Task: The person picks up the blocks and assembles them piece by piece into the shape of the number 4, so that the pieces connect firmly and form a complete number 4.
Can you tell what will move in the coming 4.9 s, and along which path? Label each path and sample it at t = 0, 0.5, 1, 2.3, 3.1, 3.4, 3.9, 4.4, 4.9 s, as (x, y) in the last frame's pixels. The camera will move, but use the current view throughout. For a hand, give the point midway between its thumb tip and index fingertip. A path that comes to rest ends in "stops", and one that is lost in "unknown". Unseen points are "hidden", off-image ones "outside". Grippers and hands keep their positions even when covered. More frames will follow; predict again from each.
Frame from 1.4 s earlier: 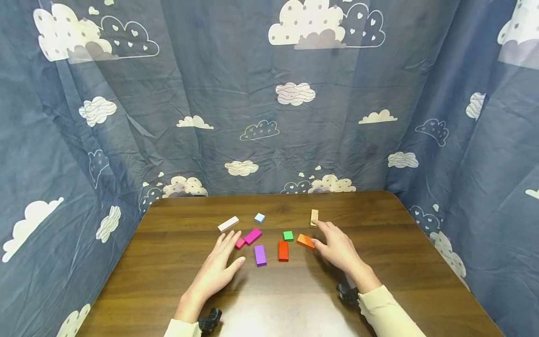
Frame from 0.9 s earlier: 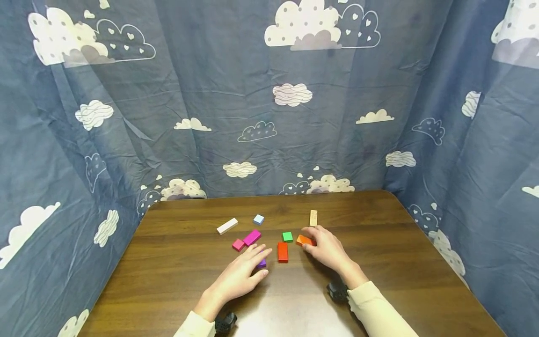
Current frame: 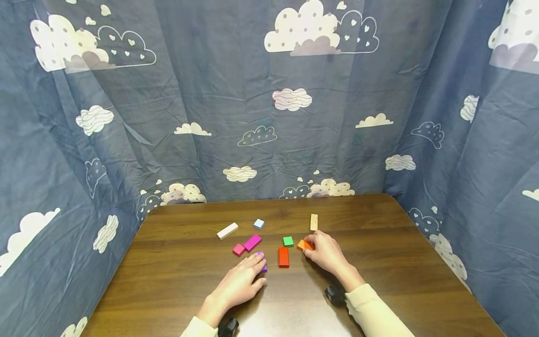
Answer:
orange rectangular block: (306, 246) (308, 244) (309, 243) (292, 256) (281, 269) (282, 274) (281, 281) stops
right hand: (311, 245) (314, 244) (312, 239) (295, 254) (285, 264) (287, 269) stops

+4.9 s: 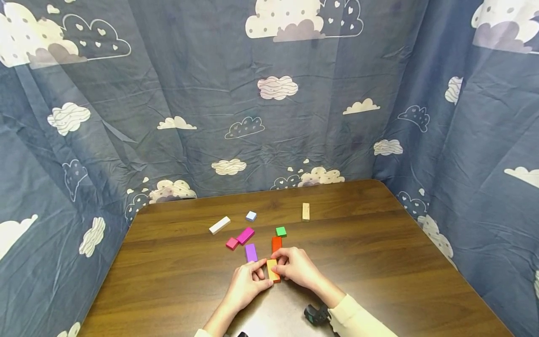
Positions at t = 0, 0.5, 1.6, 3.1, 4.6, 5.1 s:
right hand: (281, 263) (280, 263) (281, 255) (284, 243) stops

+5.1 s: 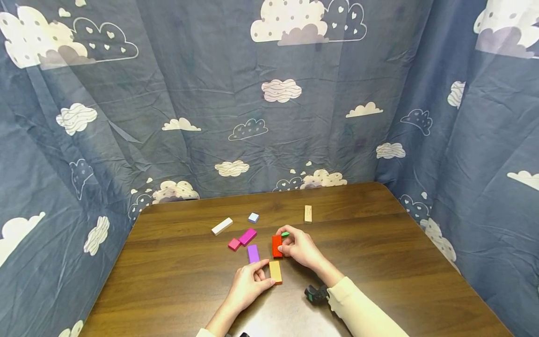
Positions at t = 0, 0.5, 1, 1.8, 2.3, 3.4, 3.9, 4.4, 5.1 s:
right hand: (286, 242) (283, 243) (281, 247) (282, 249) (281, 249) (282, 250) (282, 250) (287, 235) (293, 229)

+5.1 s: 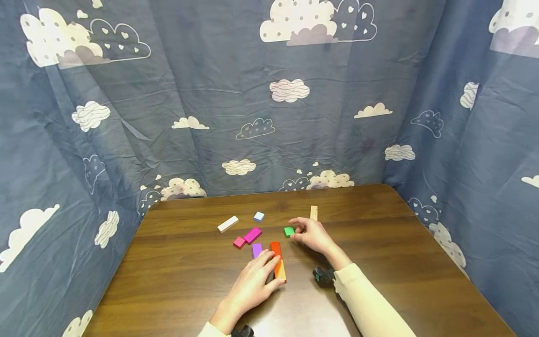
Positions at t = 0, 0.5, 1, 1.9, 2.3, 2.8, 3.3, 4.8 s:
green square block: (289, 231) (289, 231) (289, 231) (290, 234) (289, 235) (290, 233) (286, 232) (275, 238)
right hand: (298, 229) (296, 229) (296, 229) (297, 233) (297, 234) (296, 232) (293, 231) (282, 235)

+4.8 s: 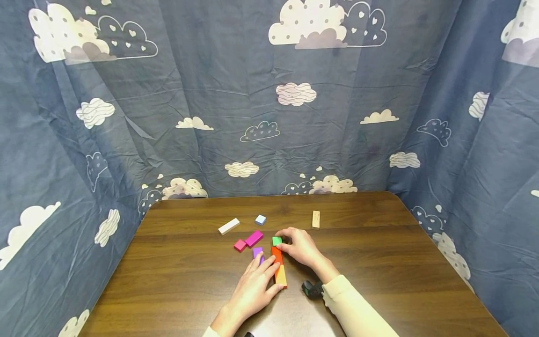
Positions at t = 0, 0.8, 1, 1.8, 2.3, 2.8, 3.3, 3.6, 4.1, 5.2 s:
right hand: (284, 239) (284, 240) (284, 240) (284, 240) (284, 240) (284, 239) (279, 230) (271, 228) (265, 233) (265, 237)

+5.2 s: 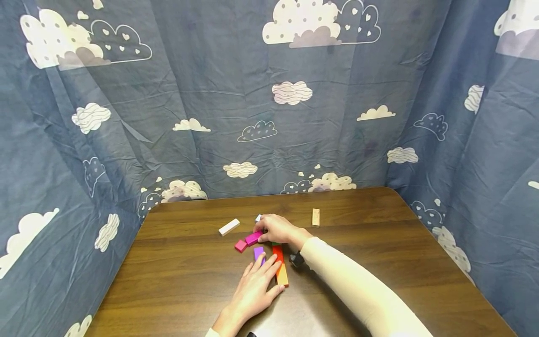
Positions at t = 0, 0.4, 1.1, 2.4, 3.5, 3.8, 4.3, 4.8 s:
magenta rectangular block: (254, 238) (255, 235) (271, 228) (292, 239) stops
right hand: (265, 237) (266, 233) (280, 227) (302, 238) stops

